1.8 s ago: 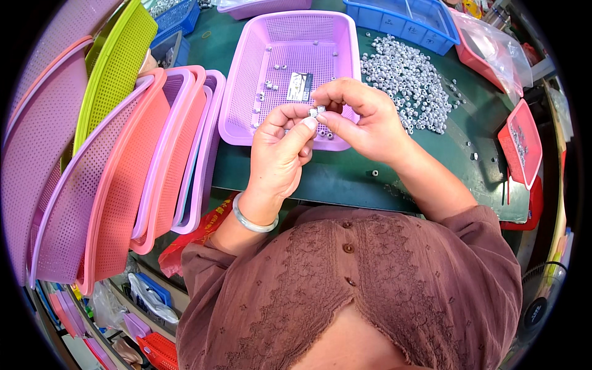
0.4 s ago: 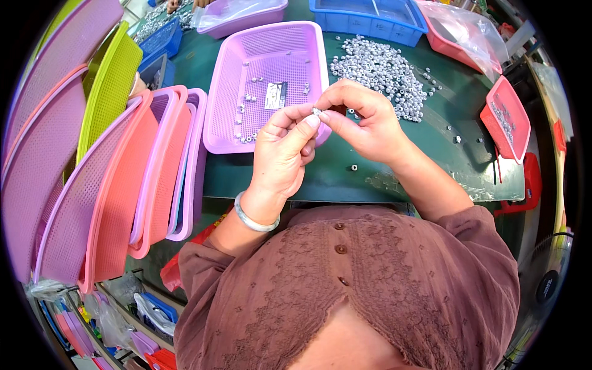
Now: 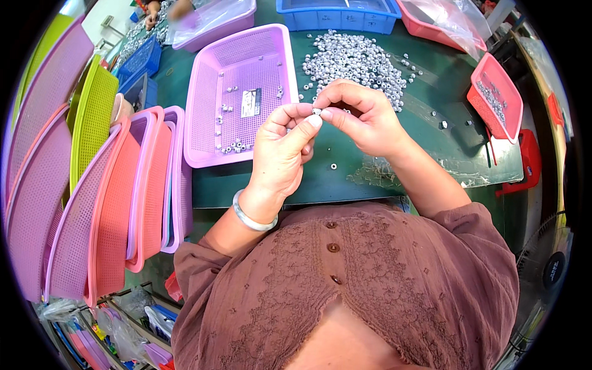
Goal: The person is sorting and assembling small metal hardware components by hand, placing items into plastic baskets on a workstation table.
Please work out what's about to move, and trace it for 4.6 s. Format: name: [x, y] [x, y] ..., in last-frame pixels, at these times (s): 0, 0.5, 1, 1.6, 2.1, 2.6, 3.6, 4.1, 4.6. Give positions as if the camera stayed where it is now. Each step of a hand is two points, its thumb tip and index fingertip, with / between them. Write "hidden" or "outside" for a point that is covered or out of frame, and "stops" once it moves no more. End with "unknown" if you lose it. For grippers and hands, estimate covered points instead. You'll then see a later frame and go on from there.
handful of small metal nuts: hidden hidden [300, 135] [285, 144] [278, 144] [277, 144] [280, 143] [281, 143] [277, 139]
small silver metal nut: [317, 112] [371, 5] hidden hidden hidden hidden hidden hidden hidden
small silver metal nut: hidden hidden [334, 49] [298, 108] [289, 110] [290, 110] [294, 112] stops
left hand: [313, 118]/[311, 110] [321, 121]/[326, 113] [302, 105]/[316, 102] [287, 111]/[294, 116] [280, 113]/[287, 118] [280, 113]/[288, 119] [286, 114]/[293, 114] [284, 115]/[292, 118] [291, 121]/[294, 112]
right hand: [326, 113]/[322, 109] [371, 7]/[371, 7] [337, 51]/[329, 24] [306, 113]/[296, 91] [299, 112]/[293, 105] [299, 112]/[292, 107] [304, 116]/[296, 107] stops

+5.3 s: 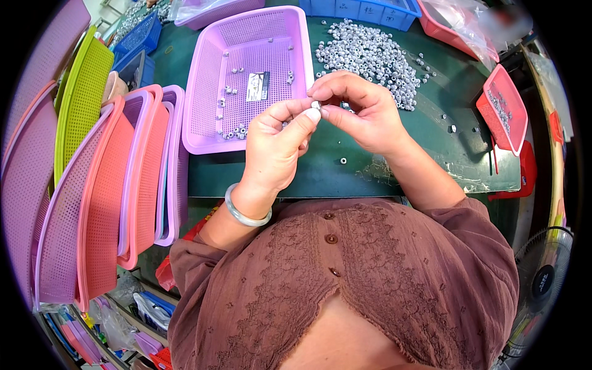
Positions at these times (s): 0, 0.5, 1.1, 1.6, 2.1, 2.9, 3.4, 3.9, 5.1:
handful of small metal nuts: [286, 124] [259, 134] [230, 146] [245, 142] [250, 141] [247, 134] [246, 130] [243, 129] [236, 127]
small silver metal nut: [315, 105] [298, 108] hidden hidden hidden hidden hidden hidden hidden
small silver metal nut: hidden hidden hidden [256, 108] [262, 109] [269, 110] [269, 110] [266, 107] hidden
left hand: [314, 113]/[315, 105] [294, 117]/[296, 107] [217, 121]/[237, 118] [240, 112]/[256, 113] [250, 112]/[260, 114] [262, 114]/[268, 107] [269, 117]/[270, 104] [265, 115]/[266, 103] [231, 99]/[245, 96]
right hand: [324, 111]/[320, 100] [317, 111]/[310, 98] [297, 94]/[294, 96] [265, 111]/[260, 100] [272, 116]/[267, 105] [277, 114]/[271, 102] [278, 109]/[271, 96] [280, 104]/[272, 98] [267, 84]/[262, 81]

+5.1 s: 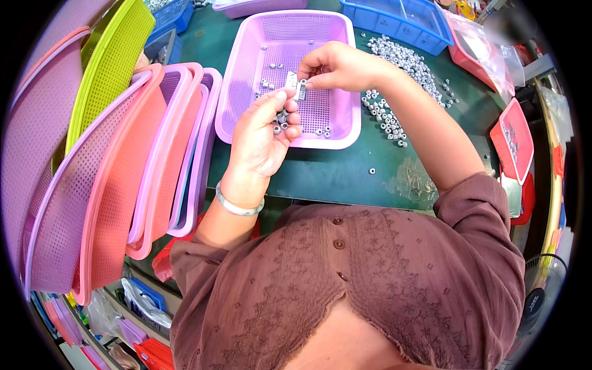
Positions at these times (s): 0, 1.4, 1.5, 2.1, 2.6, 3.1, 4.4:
handful of small metal nuts: [281, 121] [295, 127] [295, 127] [294, 130] hidden hidden [286, 116]
small silver metal nut: [303, 83] [311, 94] [311, 94] [311, 96] [314, 97] stops
left hand: [281, 92]/[294, 92] [300, 94]/[311, 102] [299, 94]/[311, 102] [303, 99]/[308, 101] [304, 103]/[309, 97] [307, 105]/[312, 98] [312, 109]/[309, 93]
right hand: [314, 85]/[307, 80] [323, 96]/[313, 90] [322, 96]/[313, 90] [322, 99]/[312, 92] [322, 100]/[314, 90] [324, 100]/[315, 91] [324, 104]/[316, 84]

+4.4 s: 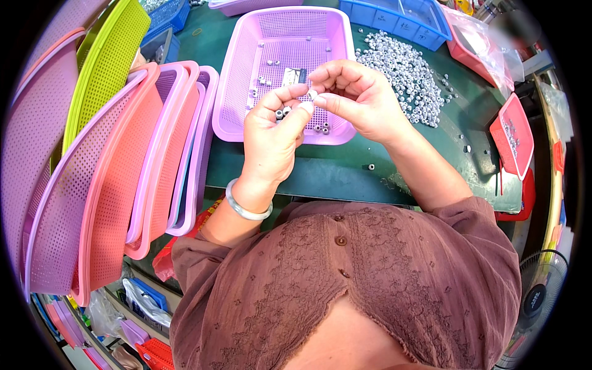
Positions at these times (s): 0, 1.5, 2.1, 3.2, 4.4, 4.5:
handful of small metal nuts: [282, 113] [275, 119] [299, 127] [312, 131] [320, 132] [321, 132]
small silver metal nut: hidden [301, 77] [314, 95] [327, 99] [337, 99] [338, 99]
left hand: [308, 105]/[305, 89] [274, 92]/[287, 90] [300, 91]/[315, 104] [313, 93]/[329, 111] [321, 96]/[336, 111] [322, 96]/[337, 112]
right hand: [320, 100]/[312, 80] [310, 84]/[303, 76] [330, 98]/[317, 87] [337, 95]/[331, 100] [346, 96]/[337, 99] [348, 96]/[339, 100]

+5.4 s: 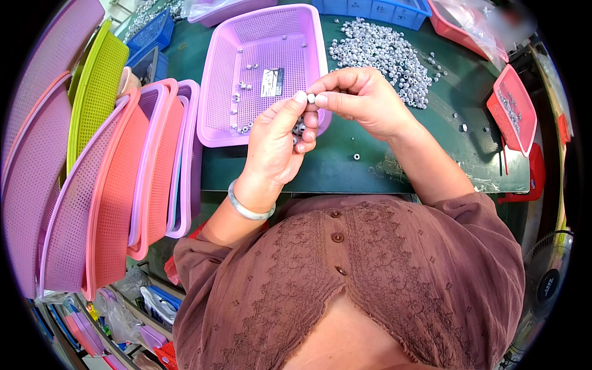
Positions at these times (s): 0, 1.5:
left hand: [298, 96]/[309, 105] [305, 107]/[312, 100]

